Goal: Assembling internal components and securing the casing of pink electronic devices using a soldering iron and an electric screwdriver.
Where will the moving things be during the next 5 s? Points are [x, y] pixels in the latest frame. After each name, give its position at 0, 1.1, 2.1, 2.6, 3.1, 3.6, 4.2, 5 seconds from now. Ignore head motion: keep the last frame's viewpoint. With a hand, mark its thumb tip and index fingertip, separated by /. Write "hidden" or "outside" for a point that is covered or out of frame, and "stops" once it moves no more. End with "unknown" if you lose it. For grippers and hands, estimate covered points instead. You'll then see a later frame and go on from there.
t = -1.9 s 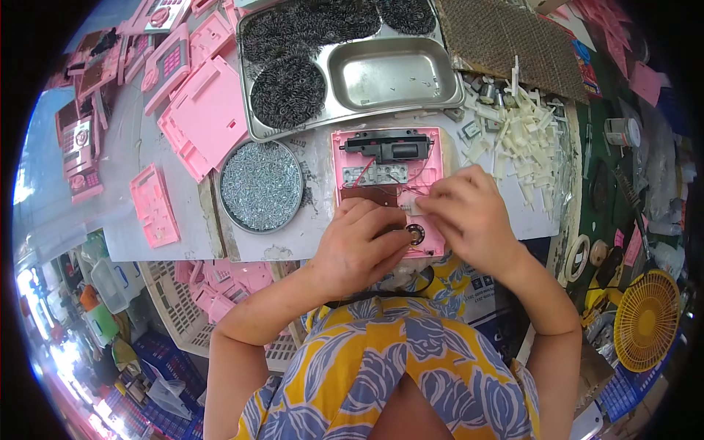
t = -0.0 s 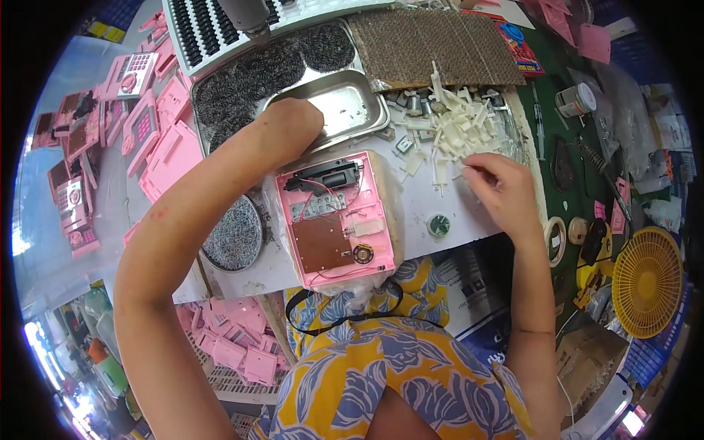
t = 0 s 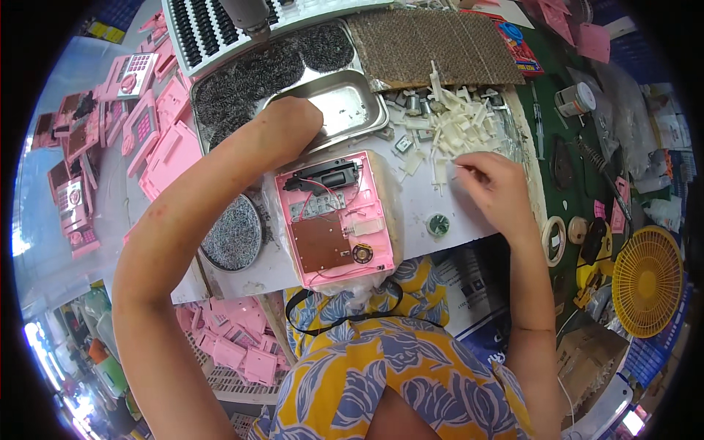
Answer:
small grey metal solenoid: [404, 144] [427, 235] [358, 288] [412, 267] [414, 268] [405, 270] [396, 274] [378, 271]
left hand: [295, 136]/[299, 133] [398, 244]/[395, 237] [385, 282]/[392, 270] [393, 284]/[385, 260] [388, 285]/[382, 260] [386, 286]/[382, 265] [381, 284]/[379, 277] [357, 272]/[356, 265]
right hand: [466, 170]/[466, 158] [425, 249]/[428, 218] [447, 236]/[438, 210] [417, 284]/[397, 245] [414, 284]/[395, 244] [410, 291]/[396, 246] [398, 288]/[396, 246] [386, 282]/[381, 263]

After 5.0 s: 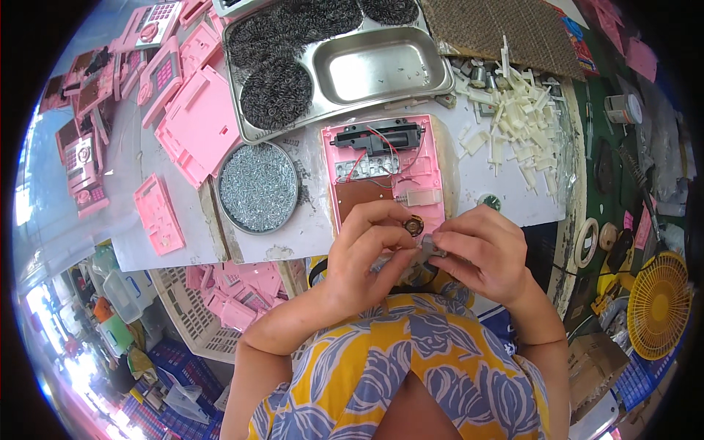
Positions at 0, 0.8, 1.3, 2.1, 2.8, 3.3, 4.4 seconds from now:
black-handled soldering iron: [646, 200] [646, 200] [646, 200] [646, 200] [646, 200] [646, 200] [509, 228]
small grey metal solenoid: [431, 247] [474, 210] [426, 165] [416, 167] [425, 164] stops
left hand: [404, 245]/[407, 238] [413, 168]/[407, 163] [364, 178]/[361, 172] [391, 188]/[392, 170] [381, 196]/[386, 161] [396, 183]/[397, 179] [417, 173]/[414, 164]
right hand: [435, 260]/[438, 239] [469, 223]/[478, 202] [434, 177]/[435, 157] [416, 179]/[414, 167] [423, 202]/[418, 191] [560, 189]/[570, 186] [493, 231]/[506, 215]

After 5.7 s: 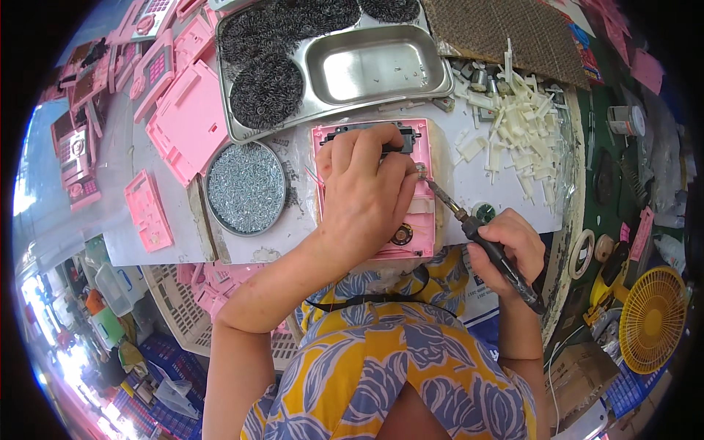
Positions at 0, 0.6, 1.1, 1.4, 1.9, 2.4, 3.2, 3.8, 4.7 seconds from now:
black-handled soldering iron: [489, 247] [493, 244] [494, 237] [489, 234] [496, 237] [485, 236] [493, 237] [499, 234] [498, 234]
right hand: [468, 243]/[484, 228] [478, 246]/[496, 230] [477, 239]/[493, 223] [471, 236]/[487, 219] [477, 236]/[491, 222] [467, 233]/[480, 222] [474, 234]/[491, 221] [482, 234]/[497, 219] [482, 233]/[498, 217]

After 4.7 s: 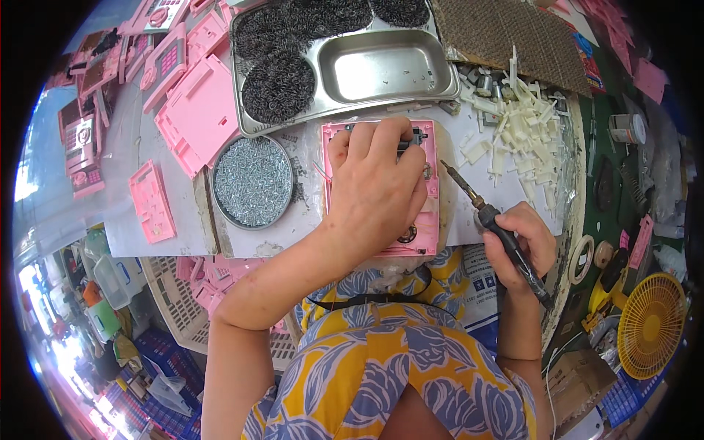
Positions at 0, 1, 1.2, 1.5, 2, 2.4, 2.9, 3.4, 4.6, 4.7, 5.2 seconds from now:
black-handled soldering iron: [500, 233] [439, 149] [425, 142] [420, 138] [426, 174] [485, 198] [471, 210] [476, 206] [479, 202] [484, 204] [513, 219]
left hand: [418, 179]/[416, 164] [384, 175]/[384, 166] [380, 171]/[384, 163] [378, 168]/[385, 169] [374, 163]/[368, 164] [377, 164]/[371, 164] stops
right hand: [484, 233]/[500, 217] [415, 173]/[422, 121] [402, 163]/[401, 112] [396, 157]/[394, 109] [408, 187]/[411, 151] [468, 203]/[484, 178] [456, 211]/[463, 192] [464, 212]/[464, 195] [465, 207]/[465, 185] [470, 211]/[471, 187] [500, 227]/[510, 205]

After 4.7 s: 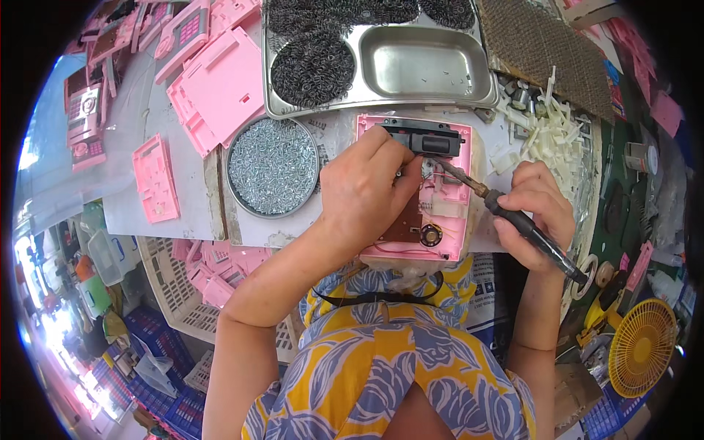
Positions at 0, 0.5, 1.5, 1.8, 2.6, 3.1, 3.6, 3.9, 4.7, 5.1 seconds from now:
black-handled soldering iron: [513, 217] [547, 241] [583, 260] [558, 245] [508, 237] [518, 285] [520, 280] [524, 283] [519, 283] [535, 285]
left hand: [411, 161]/[404, 161] [414, 162]/[404, 164] [431, 245]/[436, 236] [424, 219]/[424, 214] [430, 221]/[430, 215] [425, 227]/[431, 217] [422, 227]/[428, 219] [423, 231]/[431, 221] [419, 246]/[427, 238] [417, 246]/[421, 238]
right hand: [498, 222]/[504, 200] [522, 240]/[535, 221] [542, 252]/[559, 234] [504, 253]/[531, 214] [473, 238]/[485, 209] [491, 289]/[499, 269] [496, 287]/[504, 267] [500, 286]/[509, 267] [494, 290]/[499, 270] [511, 288]/[517, 265]

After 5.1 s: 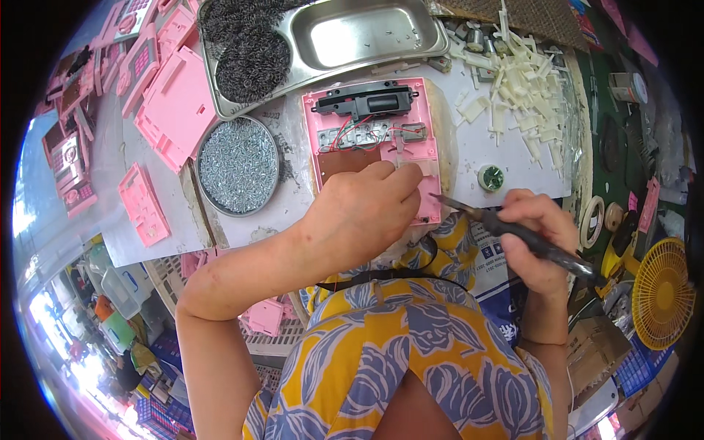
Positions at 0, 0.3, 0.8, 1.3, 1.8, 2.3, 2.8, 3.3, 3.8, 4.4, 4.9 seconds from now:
black-handled soldering iron: [515, 232] [646, 269] [671, 269] [652, 174] stops
left hand: [396, 214]/[398, 205] [384, 211]/[400, 195] [380, 202]/[399, 186] [392, 197]/[391, 183] [376, 203]/[389, 178] [388, 143]/[401, 124] [391, 145]/[397, 131] [378, 163]/[402, 141] [384, 179]/[408, 151] [391, 176]/[405, 143] [391, 174]/[414, 138]
right hand: [506, 244]/[509, 216] [633, 266]/[637, 258] [655, 245]/[659, 242] [642, 205]/[636, 185] [417, 213]/[420, 185] [447, 146]/[449, 133] [457, 142]/[458, 135] [427, 133]/[443, 134] [446, 127]/[445, 132] [434, 133]/[445, 124] [445, 109]/[444, 112]

